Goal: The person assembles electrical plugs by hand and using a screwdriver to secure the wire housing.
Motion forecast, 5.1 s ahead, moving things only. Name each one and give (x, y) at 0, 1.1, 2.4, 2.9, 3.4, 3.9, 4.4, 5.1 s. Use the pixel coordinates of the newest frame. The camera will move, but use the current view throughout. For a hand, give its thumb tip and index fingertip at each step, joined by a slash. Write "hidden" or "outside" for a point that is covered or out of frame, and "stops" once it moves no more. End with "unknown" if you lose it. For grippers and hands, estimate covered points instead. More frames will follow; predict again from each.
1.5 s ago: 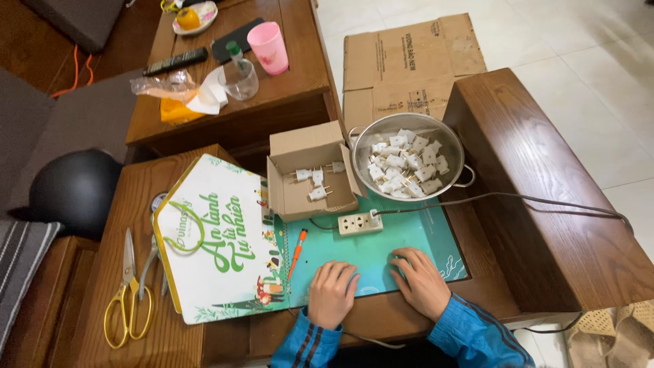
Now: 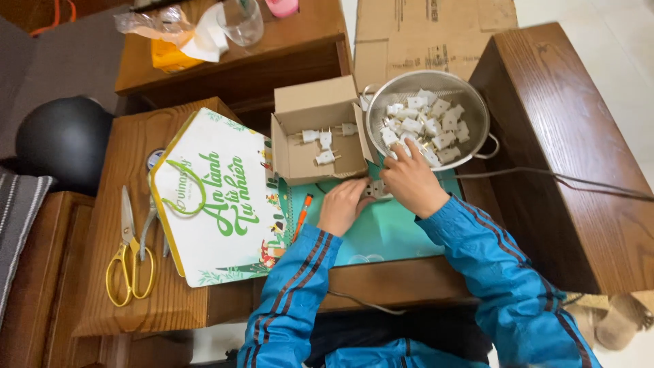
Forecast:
white plug with cord: hidden hidden hidden hidden (386, 179) (375, 177) (354, 161) (323, 142)
left hand: (372, 198)/(371, 179) (373, 199)/(370, 181) (373, 198)/(370, 181) (373, 198)/(370, 183) (374, 198)/(370, 183) (373, 198)/(366, 184) (366, 190)/(366, 179) (324, 146)/(316, 127)
right hand: (388, 191)/(389, 175) (386, 192)/(387, 176) (384, 192)/(387, 176) (385, 192)/(389, 176) (384, 191)/(390, 175) (379, 183)/(386, 168) (362, 172)/(360, 154) (346, 185)/(345, 179)

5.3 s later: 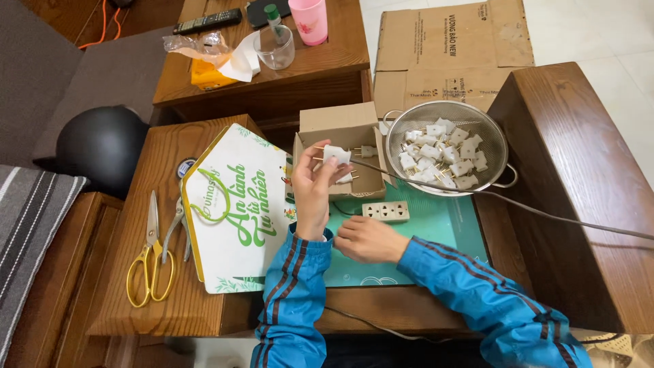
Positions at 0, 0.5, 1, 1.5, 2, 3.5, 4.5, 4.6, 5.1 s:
white plug with cord: (336, 156) (349, 164) (351, 163) (358, 174) (354, 174) (356, 168) stops
orange screwdriver: (329, 226) (336, 222) (358, 208) (396, 183) (400, 161) (417, 164) (423, 164) (425, 164) (412, 179)
left hand: (334, 159)/(329, 142) (346, 167)/(341, 145) (348, 166)/(341, 143) (355, 163)/(350, 165) (351, 164)/(350, 158) (354, 169)/(347, 149) (355, 170)/(347, 147) (356, 170)/(347, 147) (364, 177)/(351, 149)
right hand: (338, 242)/(342, 241) (339, 250)/(332, 246) (341, 248)/(340, 248) (409, 193)/(395, 182) (408, 173)/(394, 161) (412, 166)/(411, 161) (424, 165)/(427, 157) (423, 164)/(427, 158) (415, 177)/(416, 173)

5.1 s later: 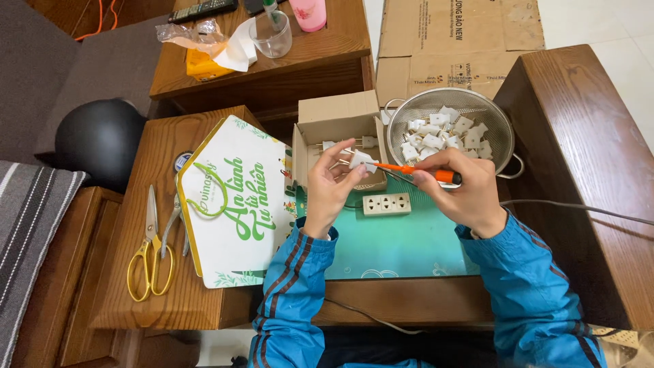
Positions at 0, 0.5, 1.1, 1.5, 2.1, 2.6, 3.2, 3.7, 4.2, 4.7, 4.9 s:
orange screwdriver: (414, 171) (410, 169) (407, 169) (406, 172) (401, 174) stops
left hand: (365, 169)/(351, 139) (369, 170)/(354, 139) (369, 171)/(358, 143) (369, 169)/(362, 144) (368, 168)/(363, 147) (366, 166)/(362, 145) (367, 167)/(363, 147) (367, 165)/(361, 145) stops
right hand: (417, 169)/(419, 164) (413, 168)/(413, 164) (411, 167)/(411, 163) (409, 179)/(416, 168) (407, 181)/(410, 175) (411, 176)/(411, 173) (413, 171)/(413, 156) (402, 178)/(407, 159) (405, 176)/(407, 164) stops

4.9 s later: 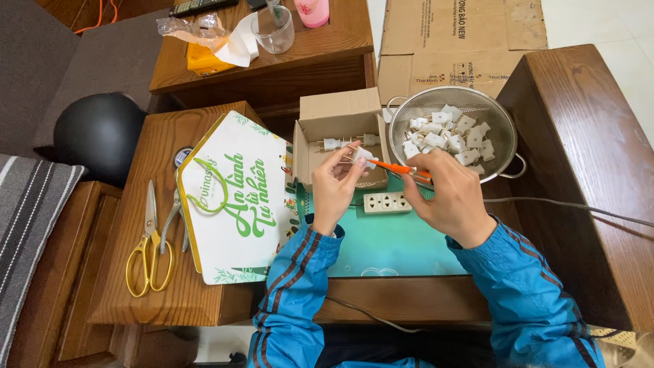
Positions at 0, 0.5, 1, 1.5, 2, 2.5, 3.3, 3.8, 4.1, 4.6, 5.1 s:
white plug with cord: (363, 157) (364, 159) (365, 159) (365, 159) (366, 159) (367, 160) (369, 162) (378, 162) (382, 164) (384, 160) (358, 183)
orange screwdriver: (401, 170) (401, 170) (402, 167) (402, 167) (399, 169) (401, 169) (443, 163) (398, 171) (399, 170) (403, 164) (373, 192)
left hand: (364, 162)/(359, 142) (367, 163)/(363, 143) (367, 164)/(363, 143) (367, 163)/(363, 143) (368, 163)/(363, 144) (368, 164)/(364, 144) (364, 162)/(361, 142) (378, 168)/(376, 147) (381, 166)/(378, 147) (378, 161)/(380, 149) (335, 163)/(362, 152)
right hand: (407, 171)/(408, 163) (410, 171)/(413, 161) (405, 172)/(408, 158) (410, 168)/(411, 159) (410, 170)/(409, 165) (408, 170)/(408, 161) (431, 155)/(433, 155) (391, 177)/(388, 163) (389, 175)/(389, 164) (389, 167)/(392, 163) (370, 191)/(364, 180)

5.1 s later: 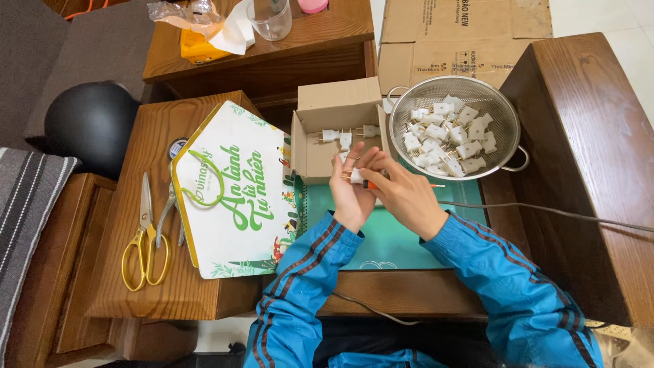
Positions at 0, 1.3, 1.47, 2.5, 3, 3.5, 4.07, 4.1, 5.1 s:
white plug with cord: (358, 176) (393, 145) (393, 145) (393, 148) (394, 146) (377, 161) (373, 155) stops
orange screwdriver: (373, 185) (423, 149) (422, 147) (419, 147) (422, 145) (401, 155) stops
left hand: (335, 154)/(362, 143) (371, 217)/(371, 228) (362, 217)/(356, 225) (352, 209)/(352, 211) (309, 181)/(321, 179) (383, 175)/(379, 142) (376, 162)/(374, 136) stops
right hand: (370, 184)/(364, 173) (405, 147)/(402, 132) (404, 147)/(399, 133) (402, 148)/(399, 136) (406, 147)/(401, 135) (387, 162)/(383, 152) (381, 165)/(379, 146) (382, 165)/(380, 146) (389, 161)/(388, 143)

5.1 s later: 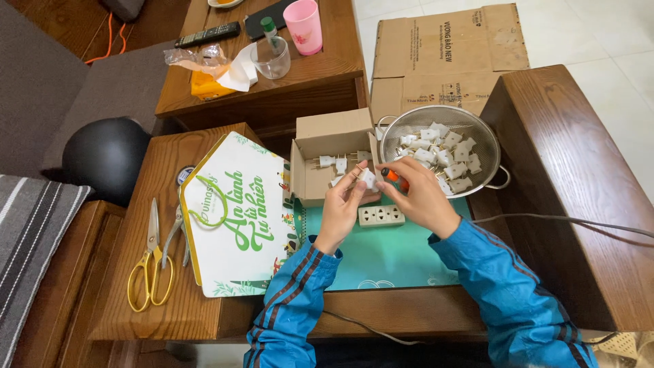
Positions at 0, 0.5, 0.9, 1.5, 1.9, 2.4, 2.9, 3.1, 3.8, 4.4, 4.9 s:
white plug with cord: (368, 178) (367, 179) (365, 179) (363, 176) (371, 178) (371, 176) (370, 176) (375, 175) (377, 182) (377, 191) (375, 202)
orange screwdriver: (392, 177) (384, 185) (357, 263) (385, 192) (387, 184) (391, 181) (390, 181) (394, 179) (394, 178) (392, 184) (390, 192)
white plug cover half: hidden hidden hidden hidden hidden hidden (363, 180) (363, 183) (364, 208) (361, 228) (359, 245)
left hand: (364, 184)/(365, 163) (363, 181)/(366, 164) (355, 179)/(360, 164) (354, 178)/(357, 162) (361, 181)/(364, 164) (364, 181)/(365, 165) (355, 179)/(360, 164) (367, 185)/(361, 168) (369, 210)/(369, 194) (364, 244)/(363, 241) (371, 212)/(369, 206)
right hand: (380, 183)/(379, 167) (379, 189)/(376, 176) (356, 268)/(366, 272) (376, 197)/(373, 184) (375, 194)/(378, 174) (376, 188)/(376, 174) (379, 185)/(376, 175) (385, 183)/(381, 178) (386, 186)/(397, 191) (384, 192)/(394, 200) (384, 199)/(396, 206)

